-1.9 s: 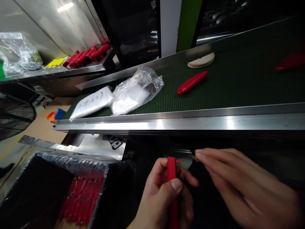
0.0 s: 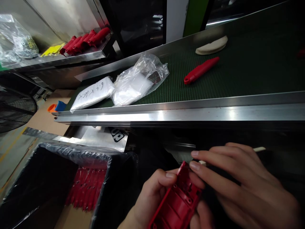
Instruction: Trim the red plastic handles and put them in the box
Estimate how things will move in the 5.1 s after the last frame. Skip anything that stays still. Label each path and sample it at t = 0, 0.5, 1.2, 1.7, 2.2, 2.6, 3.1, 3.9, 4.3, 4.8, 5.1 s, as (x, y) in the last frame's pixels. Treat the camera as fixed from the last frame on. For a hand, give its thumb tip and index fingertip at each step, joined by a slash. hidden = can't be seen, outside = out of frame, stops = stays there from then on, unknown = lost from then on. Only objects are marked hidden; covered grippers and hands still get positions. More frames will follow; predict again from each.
red plastic handle: (176, 204) (174, 208) (170, 211) (170, 192) (155, 162) (154, 161) (155, 161) (146, 126) (170, 65) (183, 66) (178, 83)
red plastic handle: (201, 71) (201, 71) (201, 71) (201, 71) (201, 71) (201, 71) (201, 71) (201, 71) (201, 71) (226, 46) (236, 134)
cream-handled trimming knife: (229, 156) (226, 151) (214, 150) (202, 158) (179, 194) (178, 188) (177, 192) (234, 142) (216, 49) outside hidden
left hand: (169, 169)/(211, 214) (170, 177)/(189, 184) (173, 179)/(208, 201) (164, 158)/(187, 165) (142, 140)/(154, 134) (141, 140)/(153, 134) (141, 139)/(153, 133) (145, 111)/(143, 103) (175, 66)/(171, 58) (189, 67)/(182, 65) unknown
right hand: (216, 174)/(192, 170) (216, 175)/(192, 171) (230, 163)/(216, 148) (192, 164)/(187, 157) (184, 203)/(163, 196) (186, 200)/(164, 192) (181, 201)/(162, 194) (224, 148)/(218, 128) (213, 55)/(207, 48) (282, 30)/(268, 30) unknown

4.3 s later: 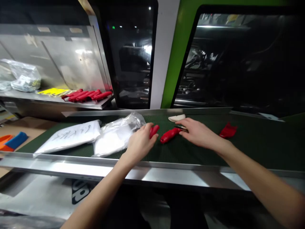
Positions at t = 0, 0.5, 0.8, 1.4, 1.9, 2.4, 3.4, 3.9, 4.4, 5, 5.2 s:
red plastic handle: (153, 131) (162, 132) (160, 143) stops
red plastic handle: (170, 135) (184, 134) (193, 219) outside outside outside outside outside outside outside outside
cream-handled trimming knife: (181, 128) (220, 137) outside outside outside outside outside outside outside outside outside
left hand: (156, 134)/(154, 127) (166, 135)/(162, 131) (211, 221)/(199, 171) outside outside outside outside (127, 227)/(138, 222) (122, 219)/(132, 215) outside outside
right hand: (180, 131)/(176, 126) (205, 137)/(200, 134) (236, 215)/(218, 206) outside outside outside outside unknown

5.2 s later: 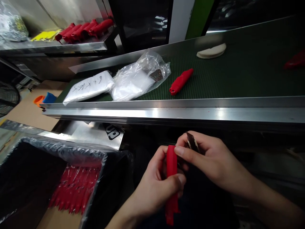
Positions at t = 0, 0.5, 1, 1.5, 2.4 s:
cream-handled trimming knife: (193, 143) (197, 141) (200, 148) (199, 148) (188, 154)
left hand: (189, 176)/(180, 159) (186, 170)/(176, 161) (183, 165)/(176, 159) (184, 168)/(176, 161) (182, 181)/(182, 167)
right hand: (176, 148)/(180, 158) (185, 143)/(180, 132) (196, 157)/(183, 147) (197, 159)/(184, 149) (198, 162)/(186, 153)

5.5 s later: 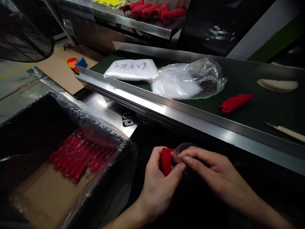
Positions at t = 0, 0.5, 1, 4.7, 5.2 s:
red plastic handle: (166, 162) (184, 165) hidden (76, 175) hidden
small clear plastic sleeve: (183, 153) (193, 165) (182, 163) hidden hidden
left hand: (186, 162)/(174, 157) (183, 172)/(183, 154) (177, 153)/(173, 154) (85, 184)/(83, 178) unknown
right hand: (185, 157)/(179, 162) (198, 171)/(193, 163) unknown

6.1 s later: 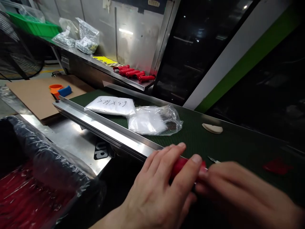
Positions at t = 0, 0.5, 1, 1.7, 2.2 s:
red plastic handle: (183, 167) (164, 188) (143, 210) (149, 217) (176, 217)
small clear plastic sleeve: hidden hidden (170, 161) (161, 216) (157, 213)
right hand: (211, 192)/(200, 174) (158, 127)/(160, 126) (165, 168)/(159, 167) (163, 219)/(159, 206) outside

